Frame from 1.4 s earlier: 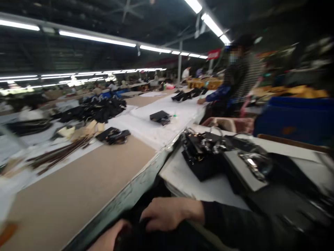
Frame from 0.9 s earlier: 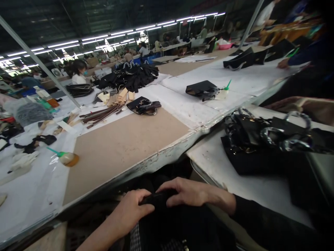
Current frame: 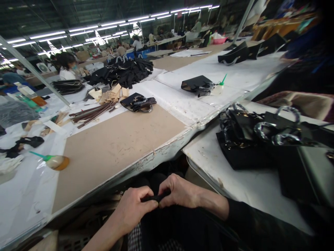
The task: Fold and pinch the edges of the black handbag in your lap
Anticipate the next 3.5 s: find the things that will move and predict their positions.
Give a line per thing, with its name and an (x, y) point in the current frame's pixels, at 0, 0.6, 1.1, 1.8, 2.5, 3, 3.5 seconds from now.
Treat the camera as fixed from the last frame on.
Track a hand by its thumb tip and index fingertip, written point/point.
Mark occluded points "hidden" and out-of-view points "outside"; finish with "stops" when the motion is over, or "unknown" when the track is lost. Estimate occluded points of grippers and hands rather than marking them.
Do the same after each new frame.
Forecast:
black handbag with wrapped handles: (163, 224) (164, 239) (154, 231) (147, 234) (151, 244) outside outside
left hand: (156, 205)/(153, 208) (155, 214)/(150, 217) (140, 231)/(147, 217) (145, 218)/(135, 226) unknown
right hand: (162, 209)/(160, 203) (159, 214)/(160, 215) (159, 202)/(158, 204) (145, 213)/(145, 212) (161, 207)/(152, 209) (142, 249)/(135, 243) (148, 216)/(160, 215)

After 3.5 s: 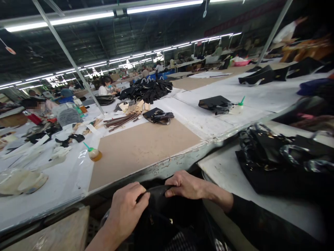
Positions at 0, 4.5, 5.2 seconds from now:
black handbag with wrapped handles: (164, 218) (146, 218) (147, 217)
left hand: (148, 189)/(146, 200) (132, 214)/(138, 213) unknown
right hand: (167, 194)/(176, 195) (150, 190)/(152, 189) (151, 190)/(151, 190)

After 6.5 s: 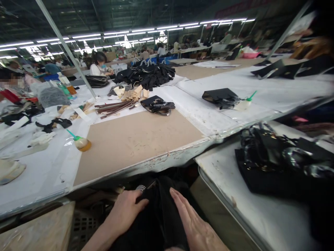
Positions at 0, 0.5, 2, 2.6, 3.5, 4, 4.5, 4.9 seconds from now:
black handbag with wrapped handles: (156, 220) (176, 231) (187, 230) (179, 214) (180, 213) (181, 218) (184, 229) (187, 228)
left hand: (147, 201)/(144, 207) (134, 216)/(144, 210) (182, 230)/(182, 227) (171, 192)/(167, 198) (170, 188)/(165, 192) (171, 191)/(163, 190) (165, 202)/(164, 201) (167, 204)/(164, 209)
right hand: (169, 249)/(169, 192) (218, 230)/(197, 204) unknown

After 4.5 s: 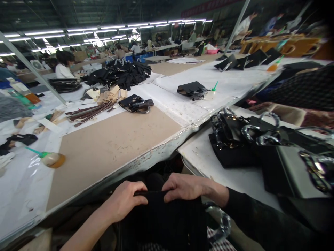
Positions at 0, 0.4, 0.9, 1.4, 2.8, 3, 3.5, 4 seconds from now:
black handbag with wrapped handles: (166, 222) (169, 219) (169, 214) (169, 211) (160, 215) (157, 219) (153, 220) (146, 225)
left hand: (147, 201)/(146, 200) (149, 202)/(148, 208) (149, 194)/(141, 204) (147, 188)/(148, 196) (132, 196)/(130, 207) (133, 215)/(128, 217) outside outside
right hand: (167, 202)/(173, 206) (173, 204)/(166, 199) (153, 197)/(152, 198) (153, 192)/(159, 195) (139, 198)/(136, 198) (136, 199)/(133, 200) (133, 208)/(124, 211) (126, 223)/(130, 221)

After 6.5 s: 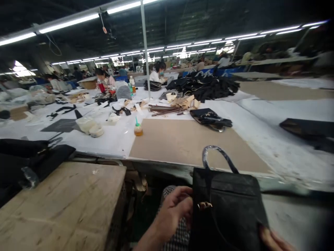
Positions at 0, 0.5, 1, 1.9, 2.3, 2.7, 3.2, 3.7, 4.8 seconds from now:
black handbag with wrapped handles: (225, 213) (246, 236) (286, 249) (214, 226) (221, 228) (212, 222) (221, 223) (224, 223) (226, 227)
left hand: (195, 201)/(198, 197) (222, 218)/(225, 219) (277, 220)/(266, 217) (191, 198)/(191, 196) (197, 202)/(198, 203) (198, 208)/(202, 205) (213, 207)/(221, 207) (215, 205)/(221, 206) (217, 208)/(224, 210)
right hand: (249, 222)/(240, 216) (277, 246)/(261, 236) outside/(293, 240) outside outside/(300, 249) (242, 228)/(231, 215) (237, 221)/(233, 214) (239, 223)/(233, 218) (242, 227)/(237, 222)

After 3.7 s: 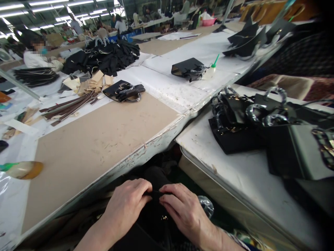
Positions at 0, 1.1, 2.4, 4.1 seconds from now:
black handbag with wrapped handles: (156, 218) (157, 225) (157, 231) outside
left hand: (147, 197)/(151, 195) (147, 202)/(151, 203) (148, 207)/(144, 213) (135, 229)/(137, 229)
right hand: (167, 201)/(161, 202) (169, 204)/(164, 204) (167, 207)/(167, 213) (159, 231)/(166, 236)

